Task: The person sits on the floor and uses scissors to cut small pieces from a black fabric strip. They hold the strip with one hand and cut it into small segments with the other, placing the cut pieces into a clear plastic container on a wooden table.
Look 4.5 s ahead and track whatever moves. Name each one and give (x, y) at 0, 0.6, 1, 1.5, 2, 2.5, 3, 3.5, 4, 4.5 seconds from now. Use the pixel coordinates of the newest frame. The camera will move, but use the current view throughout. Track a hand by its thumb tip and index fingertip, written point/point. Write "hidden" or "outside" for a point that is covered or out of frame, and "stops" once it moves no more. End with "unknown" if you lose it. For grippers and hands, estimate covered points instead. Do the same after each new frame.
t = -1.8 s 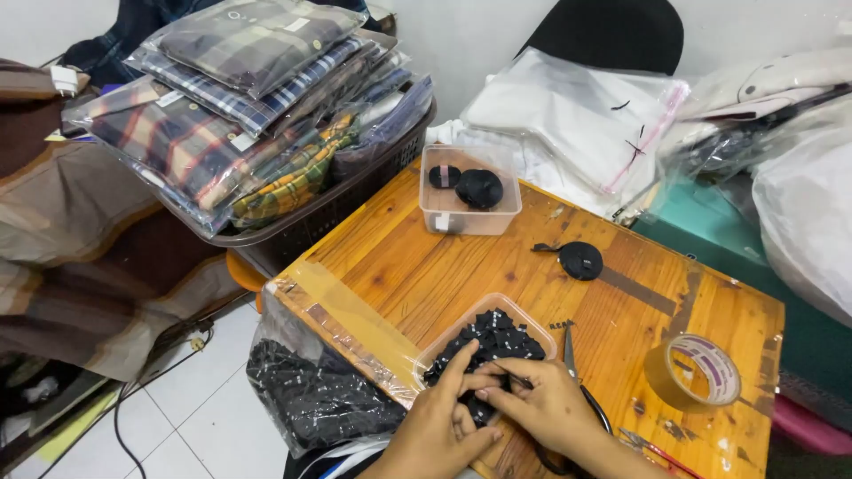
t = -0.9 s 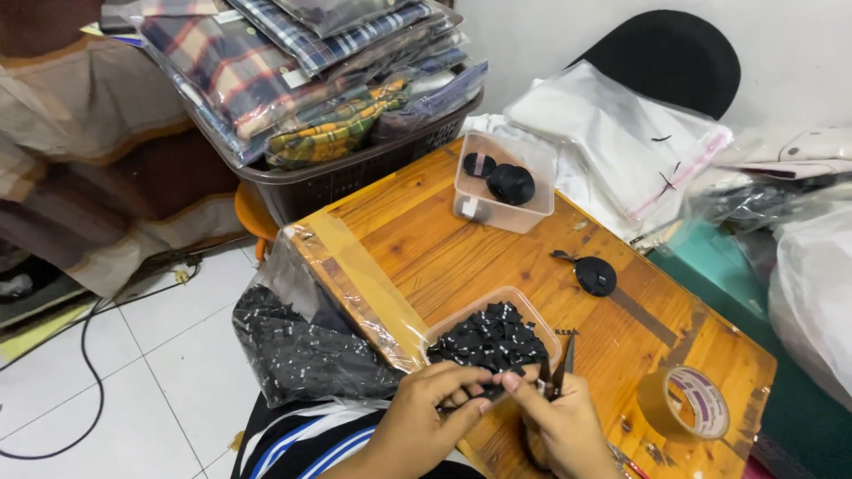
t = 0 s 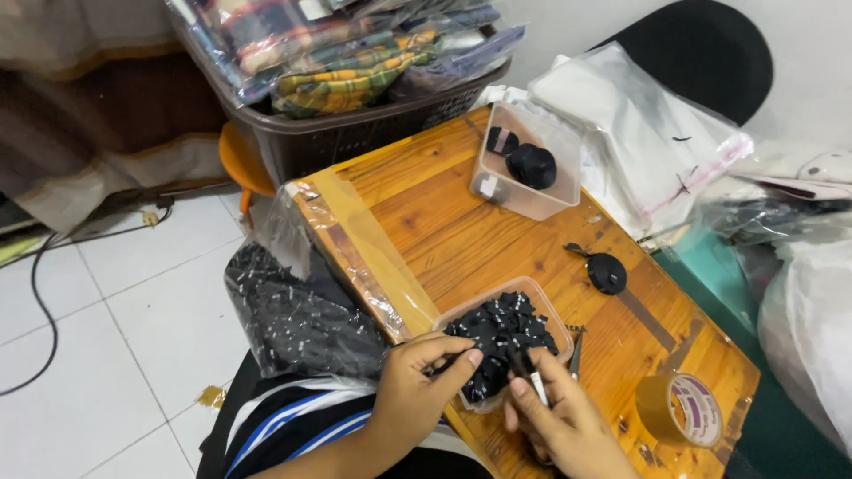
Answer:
small thread snips with black blades: (530, 374) (523, 413) (523, 428) (525, 429) (519, 431) (515, 432) (513, 433) (515, 430) (515, 425) (551, 407)
black fabric strip: (450, 361) (491, 371) (493, 379) (493, 387) (480, 394) (476, 396) (479, 398) (478, 399) (483, 394) (495, 408)
left hand: (477, 354)/(479, 353) (491, 376)/(496, 384) (496, 376)/(504, 394) (506, 390)/(494, 420) (501, 396)/(493, 423) (500, 397)/(492, 424) (504, 403)/(495, 426) (501, 404)/(497, 422) (502, 399)/(505, 411) (517, 423)/(517, 387)
right hand: (510, 381)/(504, 381) (523, 405)/(497, 405) (518, 411)/(513, 439) (520, 410)/(517, 443) (510, 410)/(514, 442) (506, 406)/(514, 444) (504, 409)/(511, 446) (505, 407)/(511, 446) (514, 402)/(513, 439) (510, 406)/(512, 415)

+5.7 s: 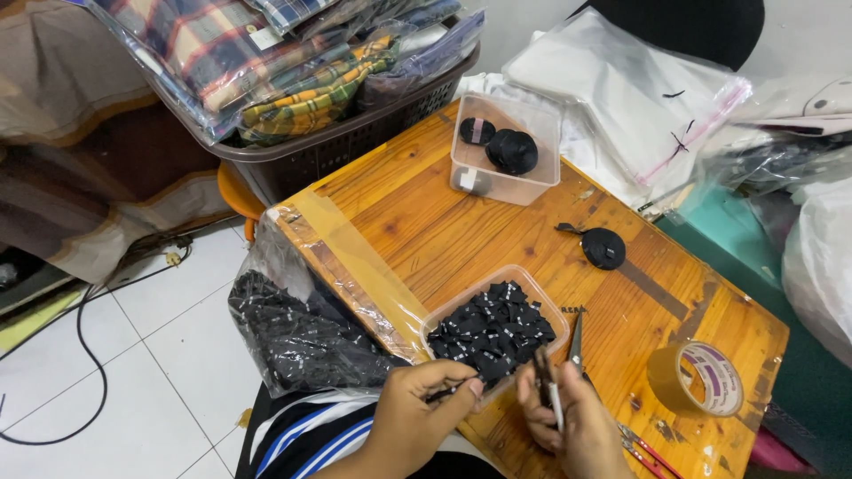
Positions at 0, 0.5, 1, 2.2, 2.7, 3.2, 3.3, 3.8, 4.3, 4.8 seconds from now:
small thread snips with black blades: (550, 387) (505, 407) (501, 406) (547, 397) (566, 383) (503, 405) (511, 405) (503, 405) stops
black fabric strip: (447, 391) (458, 393) (456, 395) (477, 403) (494, 394) (459, 382) (459, 383) (458, 388) stops
left hand: (480, 387)/(484, 391) (484, 387)/(488, 399) (484, 389)/(489, 401) (492, 406)/(504, 413) (495, 404)/(496, 402) (473, 378)/(478, 375) (472, 375)/(479, 373) (477, 384)/(484, 385) (483, 389)/(489, 393) (481, 387)/(489, 394)
right hand: (566, 359)/(517, 399) (504, 384)/(506, 431) (501, 386)/(505, 434) (503, 398)/(505, 402) (527, 380)/(528, 380) (503, 385)/(500, 429) (508, 379)/(503, 425) (504, 384)/(505, 431) stops

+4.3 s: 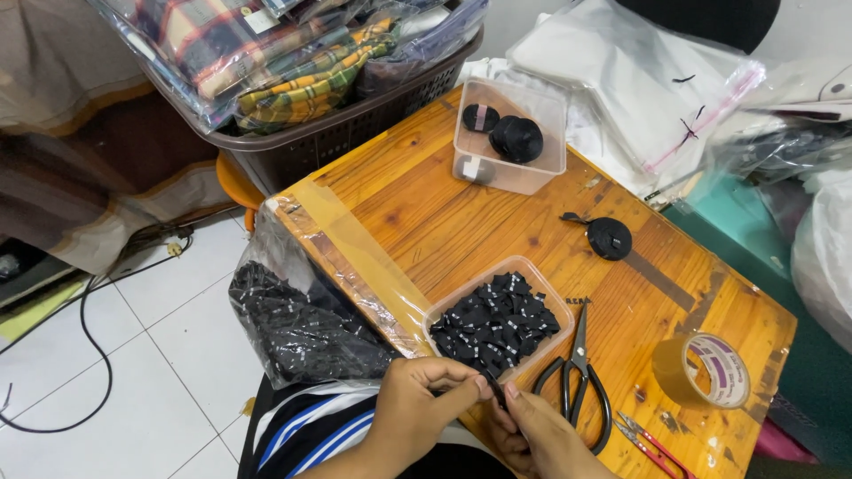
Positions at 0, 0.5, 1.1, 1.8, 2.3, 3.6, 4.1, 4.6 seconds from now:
small thread snips with black blades: (502, 399) (504, 403) (503, 402) (503, 403) (504, 407) (505, 407) (542, 367) (561, 389)
black fabric strip: (461, 386) (461, 386) (460, 386) (460, 386) (458, 387) (460, 389) (463, 389) (487, 390)
right hand: (501, 376)/(511, 426) (501, 376)/(508, 425) (499, 377)/(510, 428) (500, 378)/(511, 427) (501, 378)/(512, 430) (502, 377)/(516, 433) (539, 376)/(506, 384) (516, 386)/(519, 397)

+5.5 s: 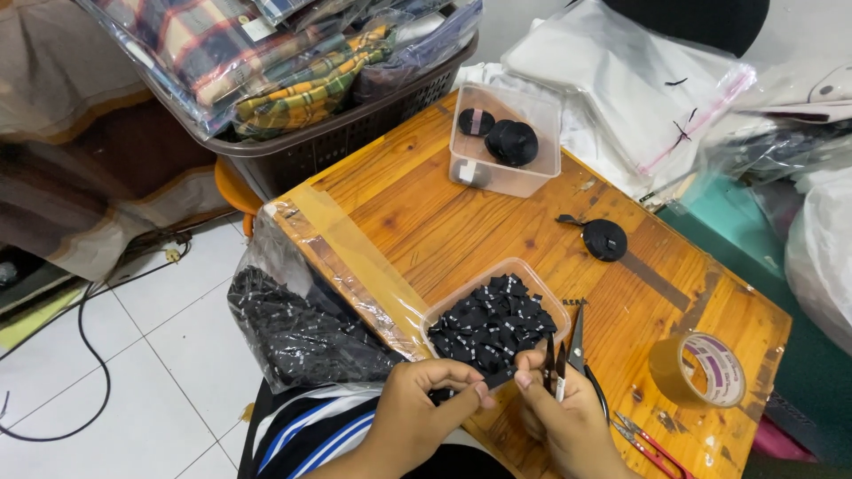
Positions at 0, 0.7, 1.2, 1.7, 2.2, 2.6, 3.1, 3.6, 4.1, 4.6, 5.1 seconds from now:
small thread snips with black blades: (555, 373) (505, 401) (500, 402) (499, 404) (498, 403) (502, 407) (503, 410) (500, 406) (527, 379) (548, 386) (594, 372)
black fabric strip: (490, 382) (457, 383) (455, 389) (455, 390) (457, 390) (457, 390) (457, 392) (456, 391) (443, 386) (490, 393) (510, 380)
left hand: (484, 387)/(489, 395) (472, 375)/(475, 376) (481, 383)/(486, 387) (483, 383)/(487, 390) (484, 383)/(489, 393) (483, 384)/(489, 394) (483, 385)/(488, 397) (481, 387)/(486, 393) (477, 374)/(482, 382) (493, 400)/(484, 373) (475, 391)/(479, 390)
right hand: (519, 370)/(521, 381) (505, 377)/(506, 427) (500, 380)/(507, 424) (497, 381)/(508, 430) (497, 383)/(510, 429) (498, 380)/(510, 435) (498, 383)/(508, 436) (495, 383)/(510, 433) (545, 348)/(508, 404) (503, 396)/(503, 394) (551, 367)/(551, 371)

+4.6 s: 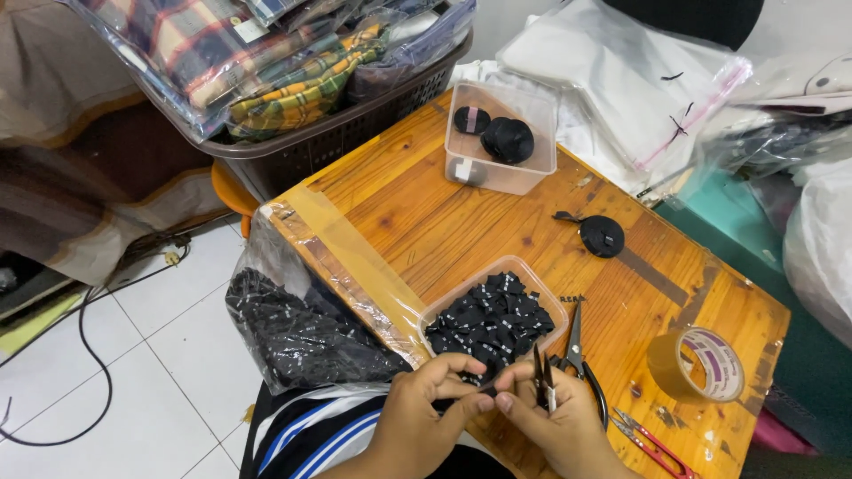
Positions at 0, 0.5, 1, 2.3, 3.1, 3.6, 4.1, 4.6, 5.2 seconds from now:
small thread snips with black blades: (545, 383) (589, 368) (562, 393) (504, 397) (500, 397) (507, 404) (501, 397) (501, 399) (541, 383)
black fabric strip: (486, 391) (505, 378) (506, 404) (459, 388) (459, 387) (459, 388) (458, 387) (458, 388) (486, 387)
left hand: (489, 398)/(480, 372) (469, 390)/(474, 388) (501, 414)/(512, 389) (481, 383)/(490, 389) (481, 383)/(489, 392) (481, 384)/(489, 392) (483, 382)/(491, 391) (481, 383)/(488, 396) (488, 394)/(485, 397)
right hand: (499, 394)/(500, 392) (547, 364)/(547, 368) (522, 393)/(524, 400) (505, 374)/(516, 426) (501, 379)/(514, 427) (500, 376)/(519, 428) (501, 374)/(519, 424) (500, 377)/(516, 424) (499, 390)/(497, 389)

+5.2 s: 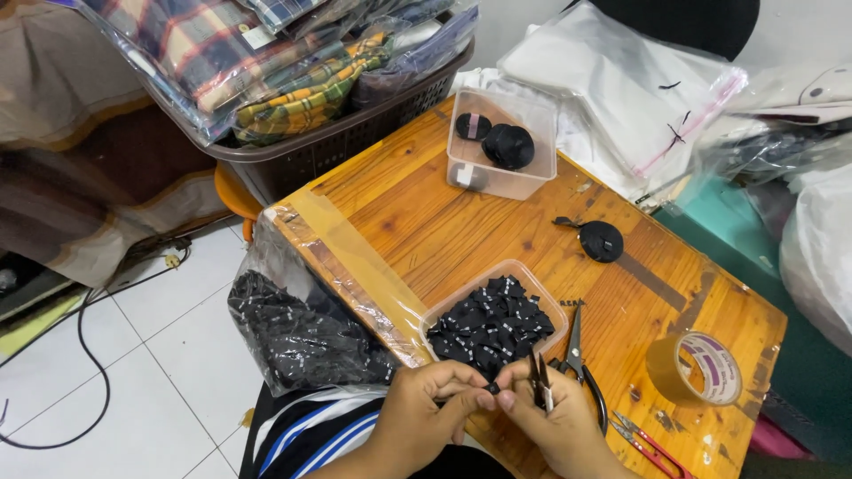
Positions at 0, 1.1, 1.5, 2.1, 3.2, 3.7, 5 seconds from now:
small thread snips with black blades: (541, 385) (510, 400) (505, 397) (503, 397) (500, 398) (504, 400) (497, 398)
black fabric strip: (487, 389) (467, 380) (461, 386) stops
left hand: (489, 394)/(486, 397) (480, 377)/(492, 383) (484, 380)/(496, 388) stops
right hand: (500, 392)/(498, 391) (512, 379)/(509, 425) (508, 377)/(511, 423) (505, 376)/(515, 423) stops

